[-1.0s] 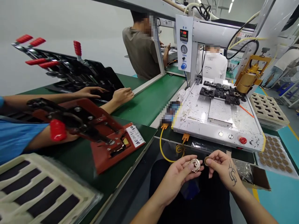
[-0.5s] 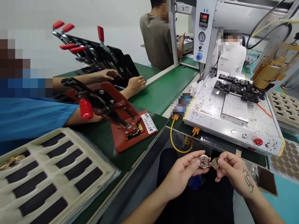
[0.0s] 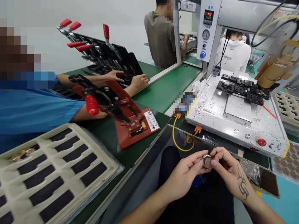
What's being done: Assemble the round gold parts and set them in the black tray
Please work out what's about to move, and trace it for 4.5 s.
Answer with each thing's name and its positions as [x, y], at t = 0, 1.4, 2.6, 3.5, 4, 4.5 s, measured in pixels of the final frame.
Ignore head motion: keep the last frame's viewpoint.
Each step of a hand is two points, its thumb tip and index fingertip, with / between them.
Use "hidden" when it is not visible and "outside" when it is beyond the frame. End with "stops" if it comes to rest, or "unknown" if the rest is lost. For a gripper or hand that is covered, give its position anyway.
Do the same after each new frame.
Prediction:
round gold case: [207, 161] [200, 157] [168, 128] [145, 122] [132, 131] [133, 134]
brown round disc: [208, 162] [200, 158] [169, 127] [146, 122] hidden hidden
round gold case: [136, 129] [136, 129] [136, 129] [133, 130] outside hidden
red-handled toggle press lever: [92, 105] [92, 105] [48, 32] [78, 61] [78, 61] [53, 63]
left hand: [205, 161]/[210, 151] [201, 162]/[197, 155] outside/[41, 40] [138, 131]/[135, 133] outside unknown
right hand: [212, 159]/[215, 166] [201, 157]/[202, 159] [169, 134]/[166, 123] [142, 125]/[143, 122] [132, 126]/[141, 125] [1, 26]/[19, 41]

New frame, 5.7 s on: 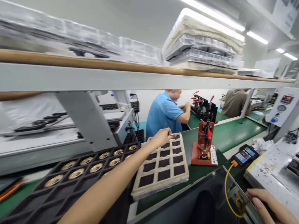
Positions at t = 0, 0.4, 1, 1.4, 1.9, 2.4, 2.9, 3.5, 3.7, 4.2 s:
round gold case: [171, 136] [256, 184] outside hidden outside hidden outside outside stops
left hand: [178, 136]/[176, 135] [256, 187]/[261, 191] outside outside outside outside outside outside outside outside

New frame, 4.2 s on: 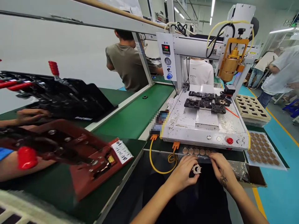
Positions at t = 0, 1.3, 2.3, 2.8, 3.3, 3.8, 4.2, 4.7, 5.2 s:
round gold case: [197, 169] [204, 168] [200, 165] [194, 171] [194, 172] [194, 173] [195, 174] [196, 174] [197, 172]
brown round disc: hidden hidden [213, 162] [208, 166] [203, 172] [206, 170] [198, 174] [195, 175] [196, 173]
left hand: [195, 176]/[199, 168] [204, 172]/[209, 164] [205, 173]/[200, 160] [190, 167]/[196, 162] [188, 170]/[194, 163] [188, 170]/[194, 164] [190, 171]/[196, 164] [191, 172]/[198, 165] [195, 175]/[199, 165]
right hand: [214, 160]/[208, 158] [219, 178]/[213, 175] [213, 159]/[210, 157] [209, 162]/[210, 166] [204, 167]/[208, 174] [206, 164]/[211, 171] [199, 169]/[204, 176] stops

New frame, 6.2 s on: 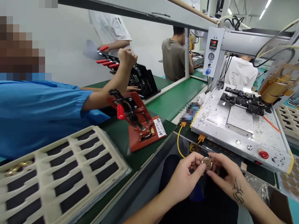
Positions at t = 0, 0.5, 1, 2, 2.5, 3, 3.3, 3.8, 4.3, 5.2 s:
round gold case: [146, 135] [146, 135] [146, 135] [143, 133] [84, 153] [59, 160] [46, 172] [136, 162] [162, 160] [187, 159]
brown round disc: hidden hidden hidden hidden [78, 154] [46, 164] [27, 179] [131, 165] [159, 162] [185, 160]
round gold case: [206, 164] [196, 156] [189, 143] [155, 131] [144, 134] stops
brown round disc: [207, 164] [195, 157] [188, 144] [154, 130] [143, 134] hidden hidden hidden hidden hidden
red-handled toggle press lever: [121, 111] [121, 111] [124, 98] [118, 80] [118, 80] [115, 97] [112, 111] [120, 112] stops
left hand: [207, 164]/[206, 167] [187, 156]/[190, 152] [121, 83]/[109, 102] [149, 133]/[147, 132] [82, 161]/[88, 152] [39, 178]/[59, 159] [30, 192]/[47, 167] [128, 175]/[134, 161] [157, 174]/[161, 155] [179, 165]/[182, 164]
right hand: [208, 170]/[207, 155] [198, 163]/[193, 152] [186, 151]/[184, 139] [150, 133]/[152, 130] [140, 139]/[141, 134] unknown

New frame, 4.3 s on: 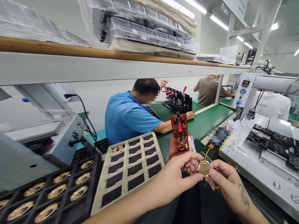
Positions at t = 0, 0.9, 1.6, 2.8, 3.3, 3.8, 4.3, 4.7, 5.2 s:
round gold case: [204, 169] [223, 174] [231, 186] [240, 181] [240, 182] [240, 182] [240, 183] stops
brown round disc: [204, 169] [223, 175] [231, 186] [240, 182] [240, 183] [240, 183] stops
left hand: [205, 176]/[206, 163] [222, 174]/[219, 178] [231, 187]/[225, 192] [240, 185]/[233, 187] [238, 188]/[237, 188] [239, 187]/[234, 188] [240, 186]/[233, 189] [242, 189]/[234, 190] [242, 189]/[235, 191]
right hand: [209, 170]/[205, 176] [227, 176]/[222, 172] [237, 184]/[231, 182] [246, 175]/[239, 177] [246, 177]/[240, 179] [247, 179]/[240, 180] stops

